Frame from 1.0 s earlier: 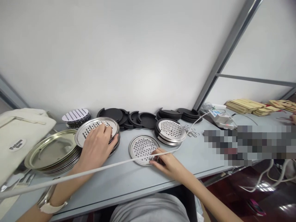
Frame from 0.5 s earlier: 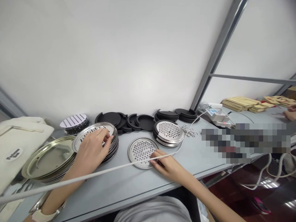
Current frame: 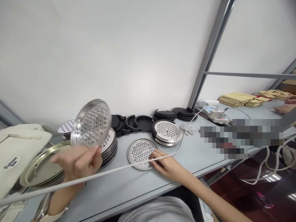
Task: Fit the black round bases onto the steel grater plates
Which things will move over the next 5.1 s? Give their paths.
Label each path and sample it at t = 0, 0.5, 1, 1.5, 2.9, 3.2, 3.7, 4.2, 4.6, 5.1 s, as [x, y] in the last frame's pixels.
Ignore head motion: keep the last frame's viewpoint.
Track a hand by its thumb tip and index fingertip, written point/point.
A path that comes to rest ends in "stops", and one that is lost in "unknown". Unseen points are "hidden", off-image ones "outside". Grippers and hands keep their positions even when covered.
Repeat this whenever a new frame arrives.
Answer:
perforated steel grater plate: [91, 126] [142, 160] [142, 153] [141, 151] [143, 154] [143, 154] stops
left hand: [102, 151]/[100, 157] [120, 150]/[125, 152] [129, 144]/[130, 145] [130, 144]/[131, 142] [133, 157]/[132, 149] [133, 157]/[133, 149] [134, 158]/[138, 148] [135, 159]/[139, 149] [135, 158]/[139, 146] [140, 164]/[145, 153]
right hand: [152, 161]/[150, 162] [160, 146]/[158, 146] [157, 147]/[156, 142] [158, 150]/[154, 148] [157, 150]/[153, 149] [158, 151]/[153, 149] [158, 152]/[155, 150] [155, 153]/[153, 154] [156, 154]/[153, 153] [154, 156]/[149, 155]

